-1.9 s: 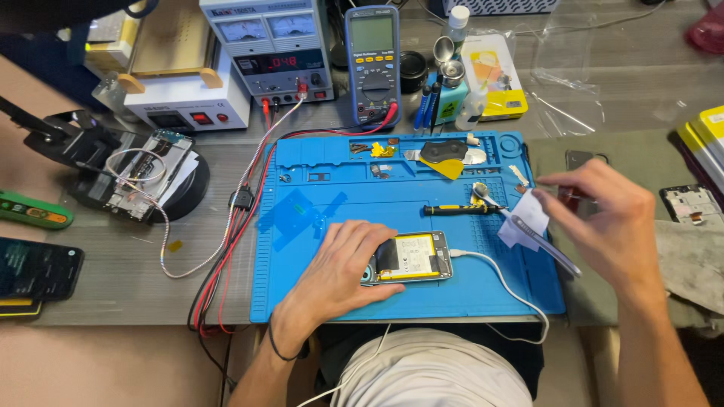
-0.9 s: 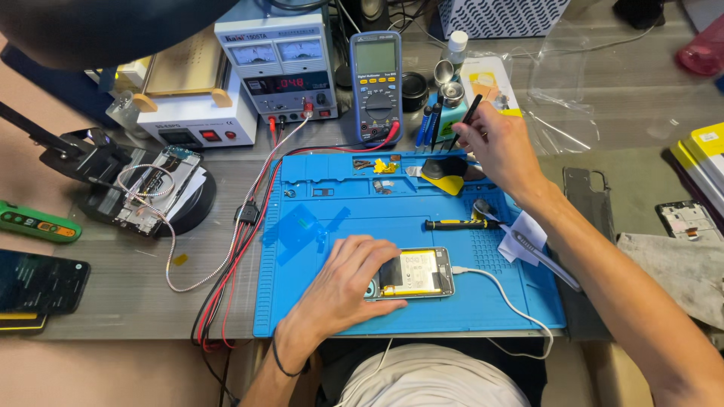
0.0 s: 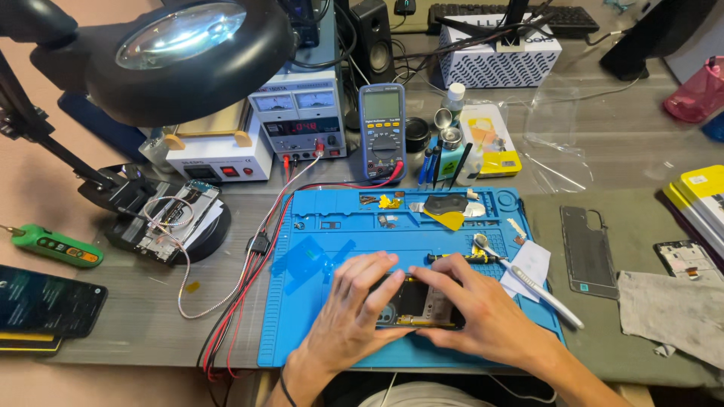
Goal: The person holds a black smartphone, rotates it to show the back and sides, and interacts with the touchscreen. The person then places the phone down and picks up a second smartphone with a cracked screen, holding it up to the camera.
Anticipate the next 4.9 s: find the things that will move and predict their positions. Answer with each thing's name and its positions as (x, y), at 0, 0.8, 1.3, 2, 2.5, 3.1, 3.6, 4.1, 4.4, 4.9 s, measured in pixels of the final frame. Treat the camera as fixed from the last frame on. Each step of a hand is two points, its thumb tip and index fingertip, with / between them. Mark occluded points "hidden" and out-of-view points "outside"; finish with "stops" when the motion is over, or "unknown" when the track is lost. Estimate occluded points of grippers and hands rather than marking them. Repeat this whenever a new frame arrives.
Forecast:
black smartphone with exposed battery: (419, 302) (459, 261) (463, 260) (453, 264) (453, 265) (457, 267) (460, 271) (460, 275) stops
white charging cable: (532, 397) (508, 371) (506, 374) (499, 380) (500, 379) (502, 378) (507, 380) (510, 381) stops
left hand: (421, 321)/(400, 277) (457, 301)/(414, 215) (427, 261)/(424, 211) (421, 262)/(422, 211) (419, 264)/(420, 213) (433, 272)/(424, 215) (439, 278)/(429, 216) (445, 280)/(430, 217) (447, 281)/(431, 217) (448, 286)/(454, 262)
right hand: (419, 332)/(412, 270) (488, 241)/(429, 247) (495, 239)/(426, 257) (485, 244)/(424, 247) (489, 243)/(424, 249) (483, 239)/(426, 257) (474, 239)/(432, 282) (472, 241)/(436, 286) (471, 242)/(439, 288) (468, 249)/(440, 299)

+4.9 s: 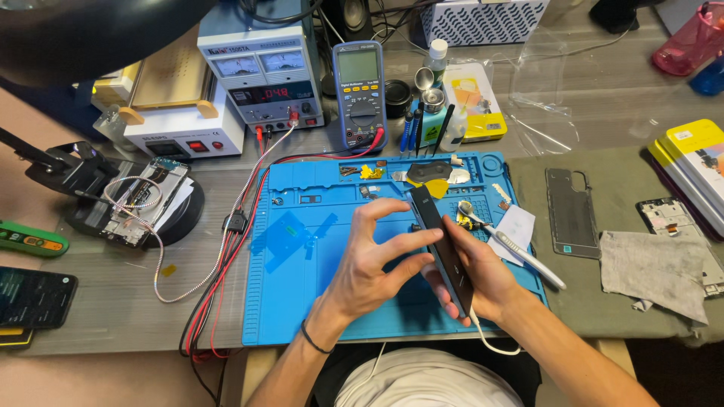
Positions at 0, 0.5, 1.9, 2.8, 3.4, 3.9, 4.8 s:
black smartphone with exposed battery: (441, 250) (439, 265) (441, 256) (434, 260) (427, 255) (422, 252) (443, 263)
white charging cable: (498, 352) (523, 343) (545, 357) (508, 350) (502, 345) (507, 349) (512, 351)
left hand: (431, 258)/(436, 233) (435, 261)/(433, 249) (417, 245)/(419, 236) (418, 255)/(421, 249) (419, 251)/(417, 246) (414, 251)/(415, 236) (416, 254)/(418, 244)
right hand: (452, 218)/(424, 270) (438, 217)/(411, 257) (444, 261)/(436, 247) (435, 264)/(436, 263) (438, 268)/(431, 257) (446, 265)/(422, 251) (448, 270)/(445, 258)

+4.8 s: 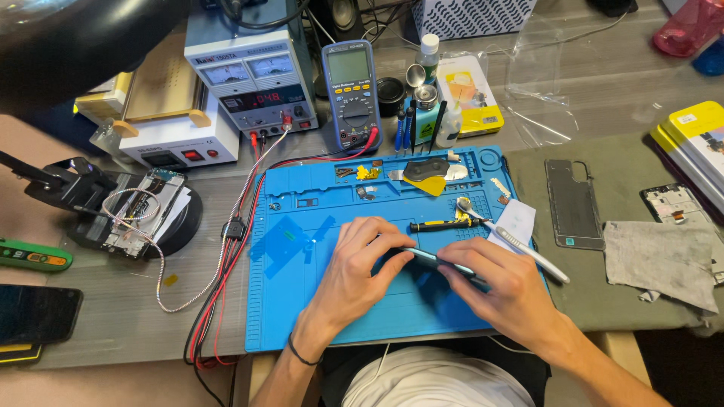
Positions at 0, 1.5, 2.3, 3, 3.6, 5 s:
black smartphone with exposed battery: (439, 262) (432, 299) (415, 296) (421, 302) (407, 302) (395, 295)
left hand: (411, 255)/(413, 244) (426, 322)/(387, 241) (417, 321)/(380, 258) (437, 339)/(392, 235) (424, 334)/(381, 255) (408, 326)/(377, 244)
right hand: (444, 269)/(440, 257) (458, 333)/(446, 275) (441, 326)/(448, 308) (440, 342)/(448, 326) (439, 338)/(450, 290) (438, 347)/(450, 285)

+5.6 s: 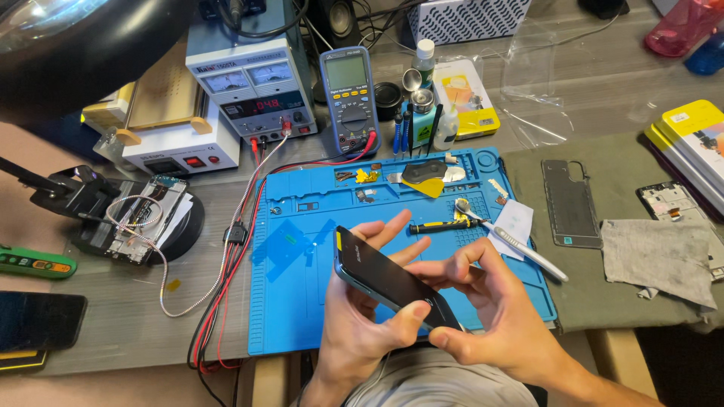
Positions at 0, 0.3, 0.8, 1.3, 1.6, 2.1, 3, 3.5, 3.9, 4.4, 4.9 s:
black smartphone with exposed battery: (396, 285) (390, 285) (383, 283) (383, 293) (377, 285) (372, 282) (386, 287) (382, 293) (384, 294) (372, 279) (368, 276)
white charging cable: hidden hidden hidden hidden hidden (465, 329) (465, 318) (464, 312) (477, 319) (468, 318) (458, 316)
left hand: (424, 305)/(388, 233) (428, 305)/(347, 213) (401, 289)/(337, 210) (375, 289)/(349, 232) (366, 280)/(332, 212) (351, 276)/(301, 216) (416, 293)/(323, 224) (421, 307)/(314, 225) (427, 313)/(321, 227) (400, 284)/(321, 220) (368, 266)/(320, 222)
right hand: (430, 333)/(465, 288) (424, 337)/(457, 291) (415, 345)/(450, 295) (408, 352)/(448, 302) (411, 352)/(429, 293) (417, 333)/(433, 316) (426, 326)/(434, 316) (434, 339)/(432, 274) (438, 342)/(455, 282) (435, 327)/(457, 285) (431, 326)/(455, 284)

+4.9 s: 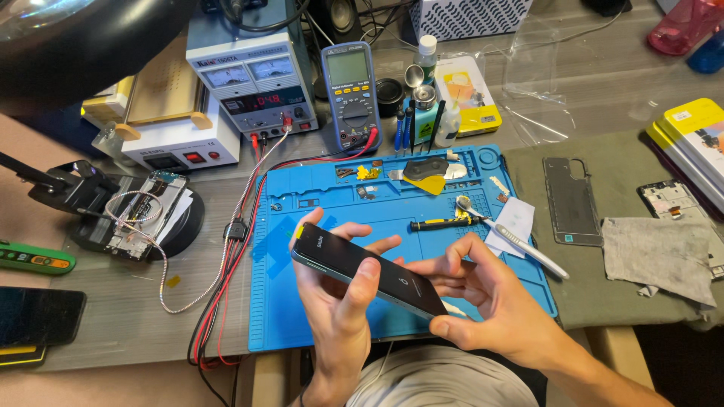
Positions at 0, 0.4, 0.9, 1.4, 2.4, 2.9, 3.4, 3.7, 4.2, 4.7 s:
black smartphone with exposed battery: (370, 271) (367, 268) (366, 269) (370, 271) (377, 274) (378, 251) (381, 251) (390, 250) (395, 253) (392, 256)
white charging cable: (460, 312) (450, 308) (447, 313) (467, 319) (442, 344) (431, 355) (444, 364) (447, 356) (450, 365) (450, 362)
left hand: (371, 261)/(322, 217) (347, 246)/(325, 215) (340, 249)/(322, 206) (348, 267)/(321, 210) (359, 273)/(328, 196) (324, 218)/(394, 201) (328, 220)/(410, 225) (347, 221)/(422, 225) (354, 216)/(420, 225) (349, 221)/(420, 230)
right hand: (433, 322)/(458, 280) (426, 319)/(450, 275) (441, 337)/(436, 269) (422, 326)/(435, 288) (447, 296)/(445, 258) (417, 283)/(413, 279) (412, 279)/(401, 267) (406, 281)/(390, 243) (397, 316)/(391, 229) (394, 314)/(391, 226)

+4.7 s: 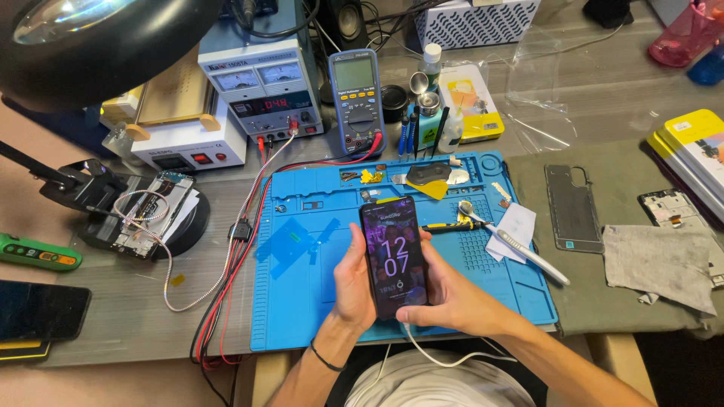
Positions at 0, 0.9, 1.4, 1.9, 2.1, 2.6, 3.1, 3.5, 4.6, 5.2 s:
black smartphone with exposed battery: (395, 258) (391, 259) (417, 265) (420, 267) (418, 267) (414, 266) (428, 242) (441, 264) (444, 271) (459, 255)
white charging cable: (451, 364) (440, 359) (448, 362) (463, 367) (463, 363) (463, 355) (458, 354) (467, 364) (475, 369) (473, 356)
left hand: (353, 223)/(423, 233) (349, 228)/(415, 226) (419, 259)/(403, 210) (417, 253)/(405, 212) (416, 260)/(408, 217) (415, 272)/(399, 209) (387, 245)/(382, 197) (428, 278)/(412, 210) (435, 294)/(412, 220) (441, 284)/(435, 275)
right hand: (396, 315)/(395, 229) (390, 307)/(399, 241) (408, 303)/(408, 239) (413, 301)/(412, 242) (412, 313)/(413, 244) (418, 308)/(415, 259) (472, 246)/(406, 239) (452, 249)/(421, 237) (449, 324)/(420, 250) (441, 305)/(453, 244)

